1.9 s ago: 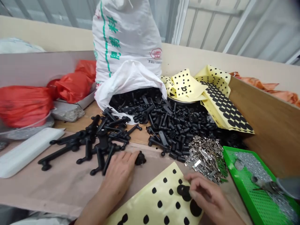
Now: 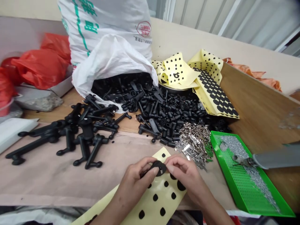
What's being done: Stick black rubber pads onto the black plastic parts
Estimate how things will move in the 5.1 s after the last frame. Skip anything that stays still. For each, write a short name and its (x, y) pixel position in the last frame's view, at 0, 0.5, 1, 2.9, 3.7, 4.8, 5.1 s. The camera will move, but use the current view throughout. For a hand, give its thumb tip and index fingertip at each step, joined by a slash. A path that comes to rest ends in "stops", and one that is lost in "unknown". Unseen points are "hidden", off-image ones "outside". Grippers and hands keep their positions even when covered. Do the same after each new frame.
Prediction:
black plastic crank handle: (151, 169) (145, 183) hidden hidden hidden hidden hidden
black plastic crank handle: (94, 153) (94, 153) (94, 153) (117, 144) (151, 171) (152, 175) (152, 175)
black plastic crank handle: (84, 149) (84, 149) (84, 149) (98, 145) (104, 152) stops
black rubber ring pad: (159, 168) (154, 180) hidden hidden hidden hidden hidden
black rubber ring pad: (173, 176) (173, 176) (173, 176) (165, 186) (170, 171) (167, 175) (166, 175)
left hand: (158, 168)/(158, 165) (148, 188)/(152, 175) (146, 199)/(159, 190) (113, 156)/(117, 149) (146, 178)/(149, 182) (151, 182)/(161, 169) (151, 182)/(162, 167)
right hand: (168, 167)/(167, 170) (161, 178)/(151, 170) (180, 171)/(175, 172) (175, 182)/(178, 190) (175, 170)/(177, 176) (171, 175)/(174, 180) (170, 175)/(173, 181)

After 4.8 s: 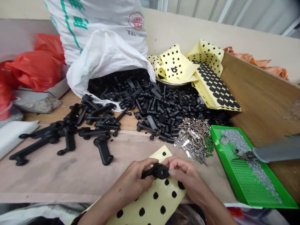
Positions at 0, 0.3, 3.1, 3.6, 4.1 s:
yellow backing sheet with black dots: (145, 199) (145, 199) hidden hidden (99, 191)

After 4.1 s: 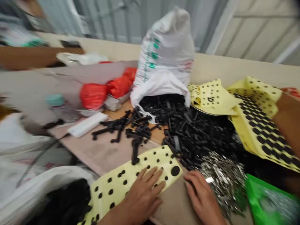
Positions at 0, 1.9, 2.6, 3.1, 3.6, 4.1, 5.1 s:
black plastic crank handle: (135, 151) (135, 151) (135, 151) (135, 151) (136, 150) (156, 162) (160, 185)
black rubber ring pad: (175, 171) (176, 179) (178, 179) (176, 180) (176, 195) (182, 191) (186, 186)
yellow backing sheet with black dots: (129, 182) (134, 186) stops
left hand: (161, 196)/(167, 184) (178, 200)/(176, 182) (176, 198)/(179, 183) (173, 195)/(178, 188) (137, 146)/(137, 141) (151, 168)/(162, 160) (158, 187)/(167, 180)
right hand: (190, 183)/(185, 179) (178, 175)/(176, 175) (184, 179)/(181, 180) (182, 186)/(179, 192) (183, 195)/(184, 202) (191, 192)/(192, 197) (192, 186)/(193, 192)

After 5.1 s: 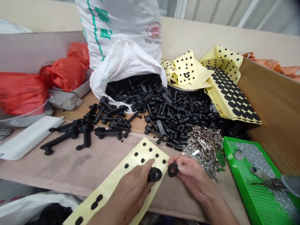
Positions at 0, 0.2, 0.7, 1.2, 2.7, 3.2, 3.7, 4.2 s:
black rubber ring pad: (173, 169) (170, 173) (164, 172) (163, 172) (162, 175) (162, 175) (161, 179) (159, 179)
left hand: (147, 179)/(155, 168) (149, 176)/(153, 169) (155, 181)/(162, 167) (154, 181)/(162, 166) (154, 182)/(163, 170) (159, 176)/(165, 170) (162, 176)/(166, 173) (163, 178)/(161, 174)
right hand: (179, 168)/(181, 172) (176, 171)/(178, 174) (172, 171)/(173, 173) (171, 171)/(173, 173) (169, 172)/(171, 175) (167, 173)/(170, 176) (165, 178)/(169, 181) (174, 176)/(169, 178)

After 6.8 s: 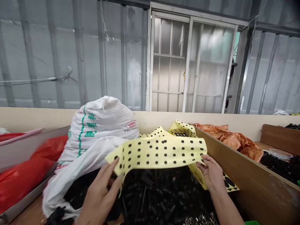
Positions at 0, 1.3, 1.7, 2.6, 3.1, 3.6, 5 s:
yellow backing sheet with black dots: (158, 153) (171, 132) stops
left hand: (119, 176)/(119, 159) outside outside outside outside outside outside

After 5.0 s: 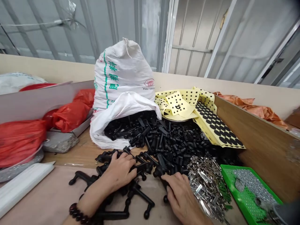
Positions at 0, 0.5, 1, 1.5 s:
bunch of black plastic crank handles: (123, 180) (123, 176) (129, 171) (122, 174)
left hand: (135, 167)/(134, 170) (152, 170)/(155, 167) (116, 182)/(129, 171) (107, 190)/(109, 172)
right hand: (173, 189)/(161, 181) (167, 200)/(161, 196) (153, 186)/(146, 178) (162, 165)/(157, 155)

